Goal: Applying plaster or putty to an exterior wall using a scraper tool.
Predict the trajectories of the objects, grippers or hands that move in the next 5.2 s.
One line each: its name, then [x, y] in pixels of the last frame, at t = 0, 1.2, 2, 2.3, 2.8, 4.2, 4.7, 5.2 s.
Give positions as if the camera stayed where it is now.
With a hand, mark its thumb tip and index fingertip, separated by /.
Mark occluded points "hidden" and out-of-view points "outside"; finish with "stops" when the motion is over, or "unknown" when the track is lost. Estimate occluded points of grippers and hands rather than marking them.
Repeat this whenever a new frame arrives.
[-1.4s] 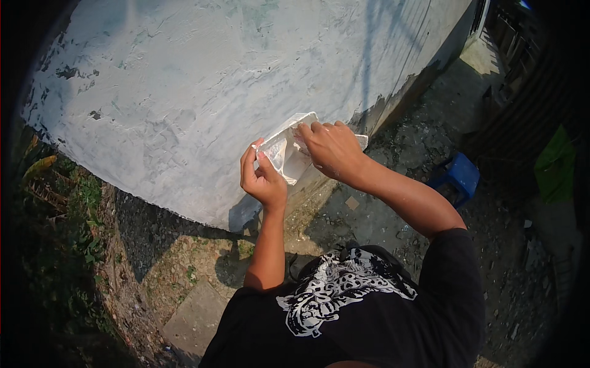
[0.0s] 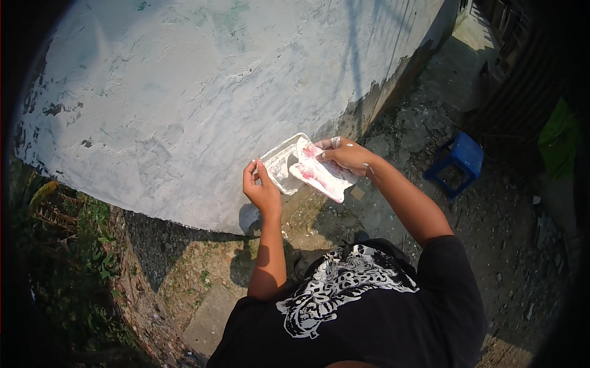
white plastic putty tray: [286, 163] [352, 138] [358, 118] [353, 118] [356, 117] [359, 120] [349, 122] [357, 123]
putty-covered red scraper: [321, 171] [385, 134] [392, 105] [370, 102] [372, 106] [380, 94] [372, 100] [370, 97]
left hand: [259, 164]/[258, 160] [333, 143]/[334, 139] [344, 118]/[344, 118] [346, 121]/[344, 120] [350, 119]/[346, 117] [351, 123]/[349, 119] [344, 124]/[339, 121] [353, 124]/[348, 121]
right hand: [320, 159]/[310, 154] [391, 132]/[389, 129] [393, 106]/[392, 106] [368, 108]/[368, 105] [375, 112]/[372, 109] [381, 98]/[381, 95] [378, 108]/[374, 103] [371, 101]/[371, 95]

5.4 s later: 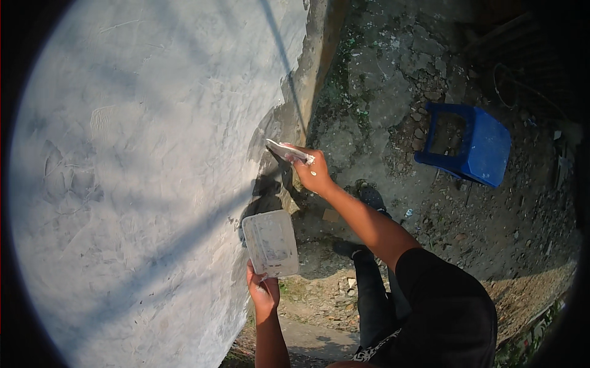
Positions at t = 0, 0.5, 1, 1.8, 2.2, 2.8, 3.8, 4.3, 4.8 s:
white plastic putty tray: [270, 244] [272, 242] [271, 245] [271, 241] [263, 243] [273, 255] [271, 297] [275, 297] [275, 294]
putty-covered red scraper: [287, 152] [283, 151] [276, 160] [283, 164] [275, 137] [311, 91] [251, 236] [245, 233] [241, 234]
left hand: [264, 275]/[257, 254] [266, 272]/[259, 251] [267, 273]/[260, 253] [262, 272]/[254, 250] [256, 271]/[249, 252] [265, 284]/[259, 263] [269, 319]/[262, 304] [272, 318]/[265, 304] [274, 317]/[266, 303]
right hand: [296, 164]/[285, 148] [296, 164]/[284, 145] [281, 178]/[271, 157] [302, 170]/[287, 158] [286, 149]/[278, 129] [316, 98]/[312, 87] [264, 243]/[249, 233] [259, 241]/[244, 230] [254, 245]/[240, 230]

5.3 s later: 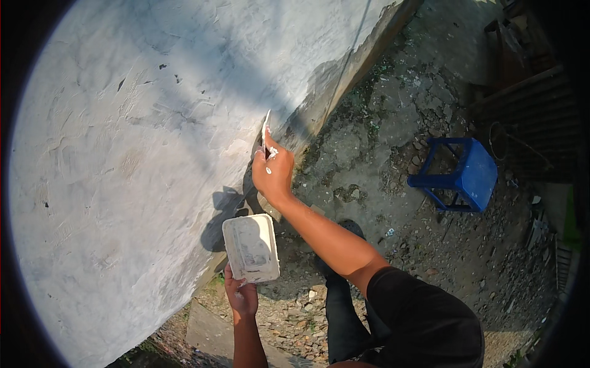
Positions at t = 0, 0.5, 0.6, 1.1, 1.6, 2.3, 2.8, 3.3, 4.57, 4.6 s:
white plastic putty tray: [251, 248] [239, 271] [235, 279] [195, 345] outside outside outside outside outside outside
putty-covered red scraper: [266, 132] [302, 108] [265, 139] [227, 332] outside outside outside outside outside outside
left hand: [241, 280]/[234, 259] [232, 304]/[223, 282] [230, 311]/[218, 293] outside/[181, 349] outside outside outside outside outside outside
right hand: [264, 156]/[264, 135] [300, 119]/[300, 111] [270, 154]/[269, 134] [246, 349]/[236, 318] outside outside outside/[193, 364] outside outside outside

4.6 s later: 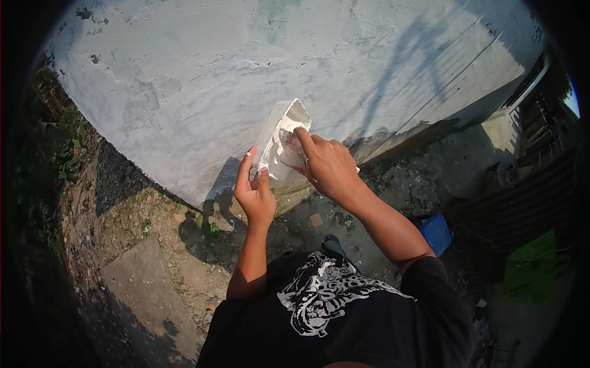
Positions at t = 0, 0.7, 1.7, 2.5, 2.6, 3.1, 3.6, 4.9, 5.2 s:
white plastic putty tray: [282, 140] [278, 146] [305, 170] [284, 173] [289, 176] [288, 176] [284, 176] [274, 175] [280, 179]
putty-covered red scraper: [295, 152] [292, 179] [349, 177] [312, 167] [332, 168] [329, 156] [308, 164] [312, 167] [336, 164]
left hand: [264, 166]/[253, 149] [258, 171]/[246, 158] [284, 171]/[284, 169] [264, 168]/[265, 167] [269, 170]/[270, 169] [269, 169]/[270, 168] [266, 168]/[265, 166] [258, 167]/[256, 167] [264, 170]/[262, 169]
right hand: [308, 158]/[304, 138] [294, 169]/[296, 146] [353, 177]/[351, 174] [310, 175]/[312, 171] [330, 172]/[331, 170] [328, 165]/[330, 158] [307, 173]/[311, 165] [311, 175]/[314, 168] [330, 167]/[332, 164]

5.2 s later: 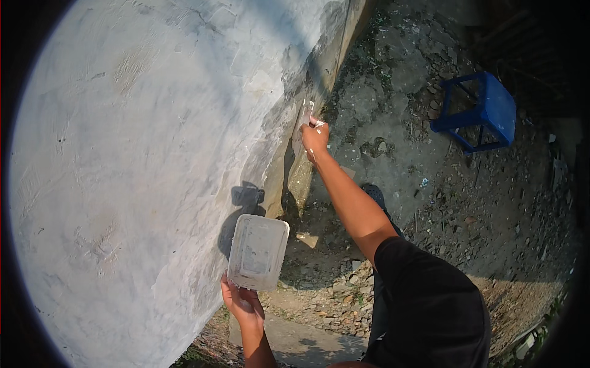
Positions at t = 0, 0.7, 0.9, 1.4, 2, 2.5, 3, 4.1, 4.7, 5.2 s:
white plastic putty tray: [257, 252] [230, 298] [230, 346] outside outside outside outside outside outside outside
putty-covered red scraper: [307, 115] [293, 197] [324, 292] outside outside outside outside outside outside outside
left hand: [229, 280]/[228, 266] [207, 334]/[203, 317] outside/[198, 350] outside outside outside outside outside outside outside
right hand: [302, 130]/[302, 120] [316, 210]/[301, 189] [360, 306]/[352, 279] outside outside unknown

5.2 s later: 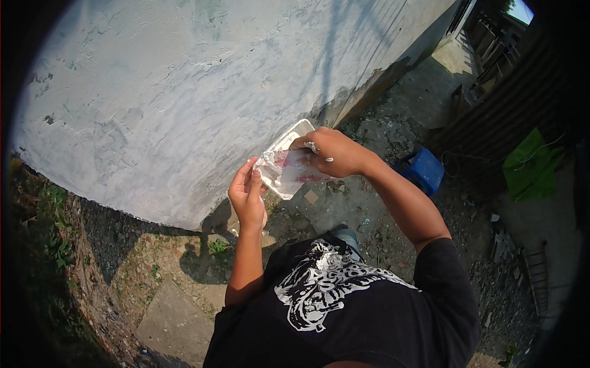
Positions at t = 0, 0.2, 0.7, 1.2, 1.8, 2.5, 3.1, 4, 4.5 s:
white plastic putty tray: [287, 158] [277, 159] [281, 155] [262, 170] [256, 177] [256, 158] [262, 159] [283, 139] [289, 130]
putty-covered red scraper: [290, 166] [306, 164] [322, 171] [319, 160] [283, 140] [284, 140] [294, 128] [325, 116] [314, 129]
left hand: [257, 170]/[255, 159] [247, 172]/[248, 162] [247, 168]/[250, 160] [234, 180]/[236, 176] [236, 181]/[237, 180] [238, 160]/[239, 160] [243, 159]/[245, 159] [265, 137]/[264, 138] [269, 125]/[269, 127]
right hand: [314, 162]/[298, 149] [313, 152]/[306, 147] [331, 168]/[324, 161] [322, 160]/[321, 158] [280, 149]/[283, 142] [288, 143]/[289, 138] [296, 137]/[299, 127] [320, 119]/[324, 117] [316, 133]/[317, 130]

